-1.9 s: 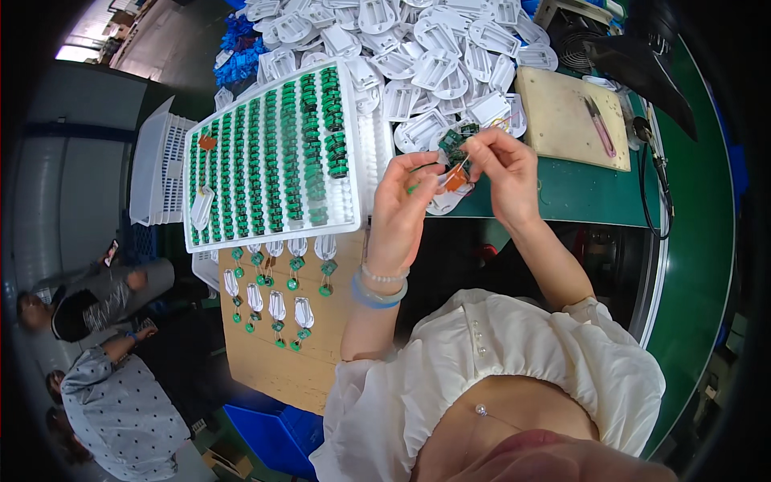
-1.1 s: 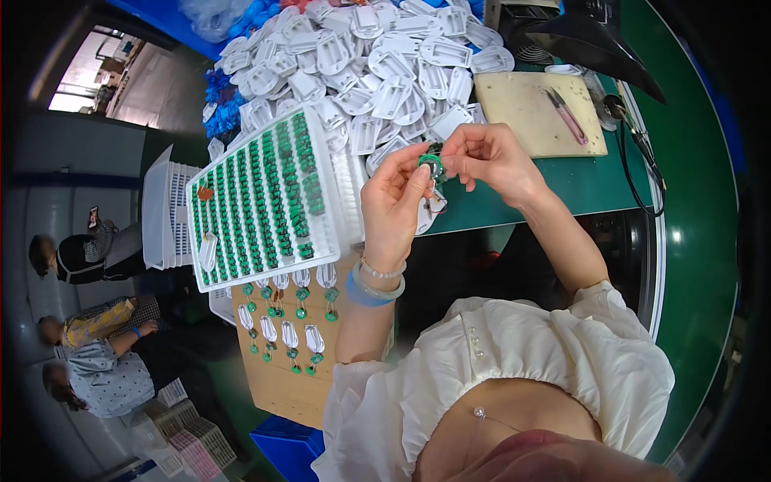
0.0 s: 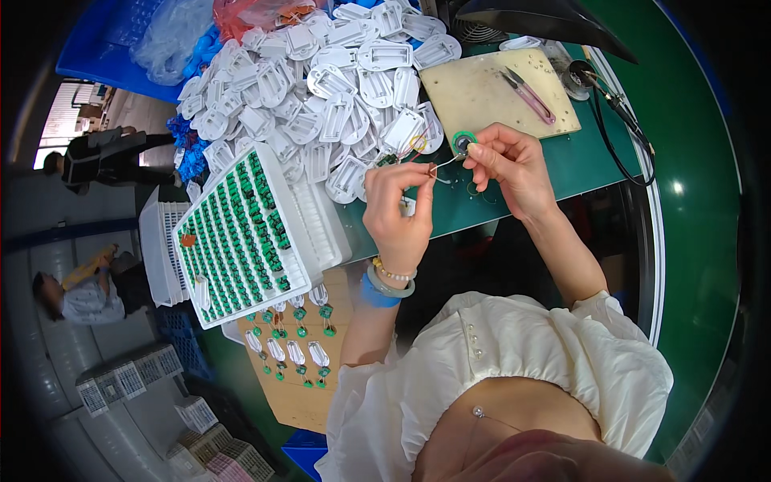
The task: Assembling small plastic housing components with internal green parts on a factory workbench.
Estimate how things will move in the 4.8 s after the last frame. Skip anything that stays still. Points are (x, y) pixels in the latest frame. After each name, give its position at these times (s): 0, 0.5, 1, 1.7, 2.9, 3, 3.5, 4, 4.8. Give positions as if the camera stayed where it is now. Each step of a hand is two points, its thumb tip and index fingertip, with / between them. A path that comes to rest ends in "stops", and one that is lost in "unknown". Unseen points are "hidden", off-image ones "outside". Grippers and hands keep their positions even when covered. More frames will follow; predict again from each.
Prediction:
wired assembly of white housing, circuit board and green disc: (430, 172) (451, 172) (466, 159) (472, 151) (473, 147) (472, 147) (472, 145) (474, 143) hidden
soldering iron: (618, 108) (618, 108) (618, 108) (618, 108) (618, 108) (625, 110) (606, 121) (564, 138) (558, 142)
left hand: (428, 180)/(420, 176) (451, 183)/(450, 178) (465, 169)/(470, 163) (472, 158)/(471, 154) stops
right hand: (472, 147)/(470, 147) (483, 148)/(483, 150) (501, 155)/(503, 158) (502, 149)/(504, 150) (639, 136)/(623, 132) (634, 124)/(619, 120) (623, 144)/(616, 136) (579, 154)/(574, 144) (574, 154)/(569, 145)

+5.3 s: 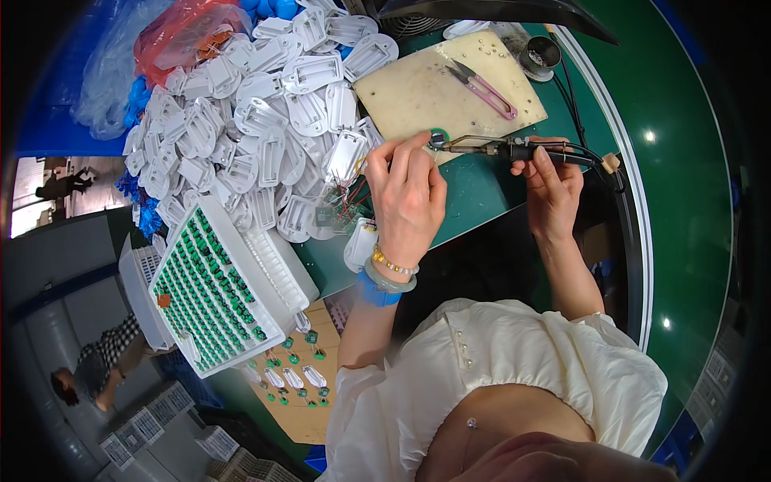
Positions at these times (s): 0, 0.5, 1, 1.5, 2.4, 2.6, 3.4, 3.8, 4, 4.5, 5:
wired assembly of white housing, circuit board and green disc: hidden hidden (428, 157) (427, 155) (435, 157) (434, 157) (421, 209) (421, 209) (425, 202) (361, 212) (249, 381)
soldering iron: (525, 151) (526, 152) (527, 151) (527, 152) (597, 92) (594, 86) (620, 147) stops
right hand: (542, 149)/(534, 139) (540, 150)/(534, 138) (543, 151)/(537, 140) (544, 151)/(536, 140) (608, 95)/(601, 90) (604, 90)/(595, 85) (572, 248)/(604, 215) (568, 290)/(600, 275) (585, 303)/(614, 298) (604, 263)/(626, 253) (304, 295)/(281, 279)

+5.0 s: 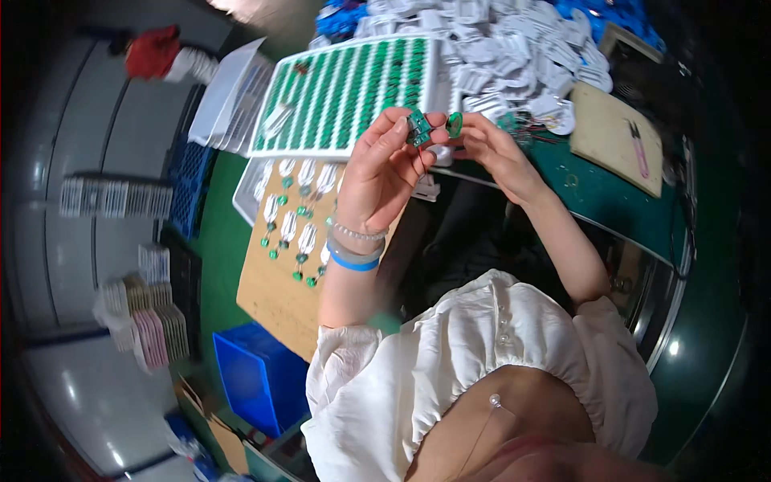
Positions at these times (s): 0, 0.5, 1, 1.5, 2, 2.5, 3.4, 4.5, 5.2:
wired assembly of white housing, circuit board and green disc: (418, 128) (287, 220) (270, 302) (333, 294) (350, 284) (354, 274) (345, 292) stops
wired assembly of white housing, orange-backed board and green disc: (293, 87) (293, 87) (293, 87) (293, 87) (293, 87) (293, 87) (293, 87) (293, 87) (284, 116)
left hand: (397, 121)/(409, 115) (281, 219)/(286, 208) (268, 304)/(267, 300) (341, 305)/(330, 296) (349, 309)/(335, 303) (367, 269)/(352, 263) (362, 265)/(383, 241) (261, 136)/(247, 142) (268, 148)/(258, 141)
right hand: (467, 144)/(450, 125) (354, 250)/(341, 216) (312, 312)/(304, 307) (358, 271)/(352, 267) (380, 237)/(371, 229) (404, 245)/(395, 241) (395, 281)/(378, 260) (446, 239)/(447, 238) (370, 163)/(370, 159)

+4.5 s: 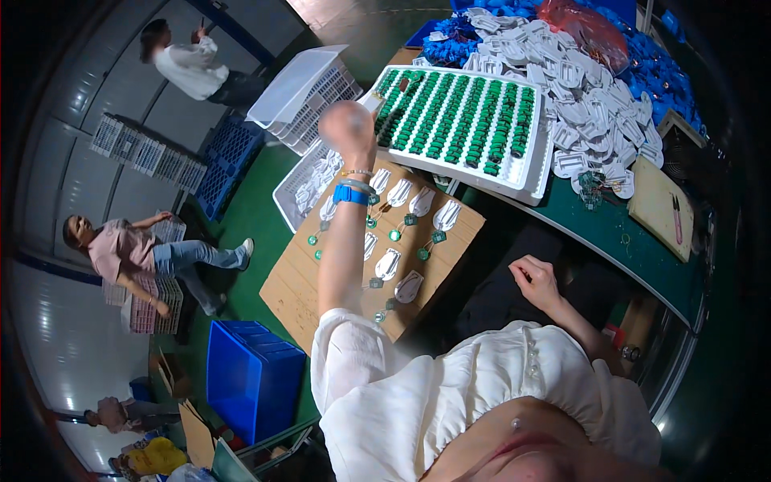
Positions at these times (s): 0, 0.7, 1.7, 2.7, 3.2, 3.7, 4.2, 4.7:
wired assembly of white housing, orange-backed board and green disc: (390, 93) (400, 98) (329, 62) (277, 119) (244, 176) (241, 181) (235, 176) (217, 166)
left hand: (374, 115)/(359, 112) (372, 130)/(364, 120) (326, 122)/(327, 115) (304, 175)/(300, 166) (294, 213)/(288, 205) (295, 217)/(291, 208) (292, 216)/(288, 205) (285, 210)/(282, 199)
right hand: (514, 268)/(515, 267) (488, 161)/(487, 157) (384, 74)/(375, 73) (340, 103)/(337, 101) (310, 149)/(304, 144) (311, 150)/(303, 145) (306, 147)/(300, 141) (312, 156)/(310, 157)

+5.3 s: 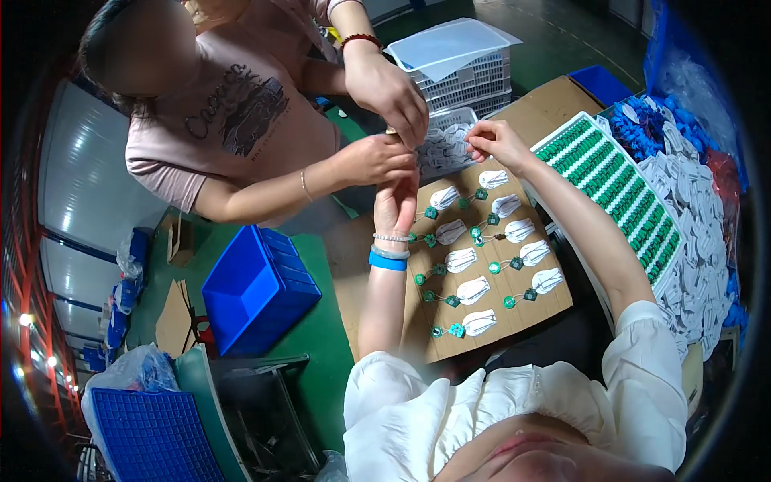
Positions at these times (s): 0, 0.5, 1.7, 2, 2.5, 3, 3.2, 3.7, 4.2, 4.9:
wired assembly of white housing, orange-backed board and green disc: (393, 133) (370, 66) stops
left hand: (391, 169)/(395, 154) (491, 219)/(499, 217) (588, 159)/(580, 143) (589, 160)/(581, 145) (590, 160)/(581, 146) (590, 160)/(582, 147) (590, 160)/(582, 147) (590, 159)/(582, 146) (591, 158)/(582, 145) (407, 189)/(381, 181)

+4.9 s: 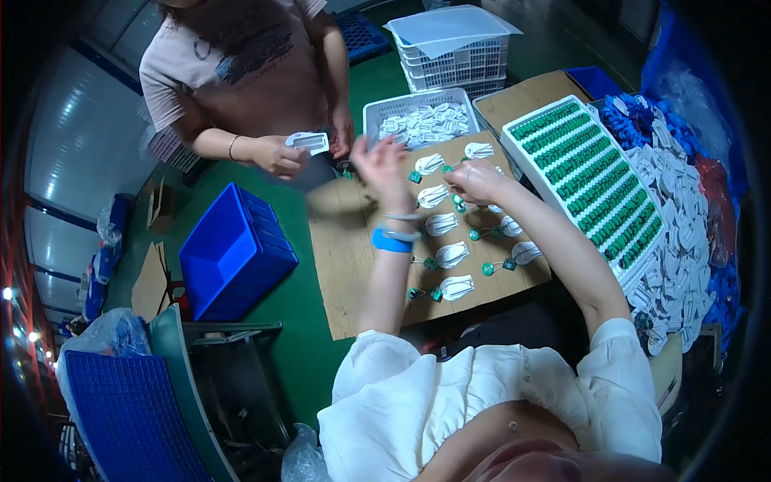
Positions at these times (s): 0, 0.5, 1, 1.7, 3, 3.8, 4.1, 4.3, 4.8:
left hand: (390, 147)/(364, 137) (343, 210)/(325, 198) (179, 253)/(185, 247) (579, 414)/(581, 419) (592, 400)/(591, 403) (425, 392)/(438, 396) (472, 390)/(476, 406) (485, 408)/(483, 417) (391, 377)/(406, 370)
right hand: (453, 188)/(454, 185) (470, 250)/(471, 246) (496, 290)/(491, 280) (463, 441)/(471, 446) (443, 445)/(455, 446) (391, 468)/(397, 466) (457, 401)/(474, 403) (445, 440)/(454, 444) (351, 451)/(359, 451)

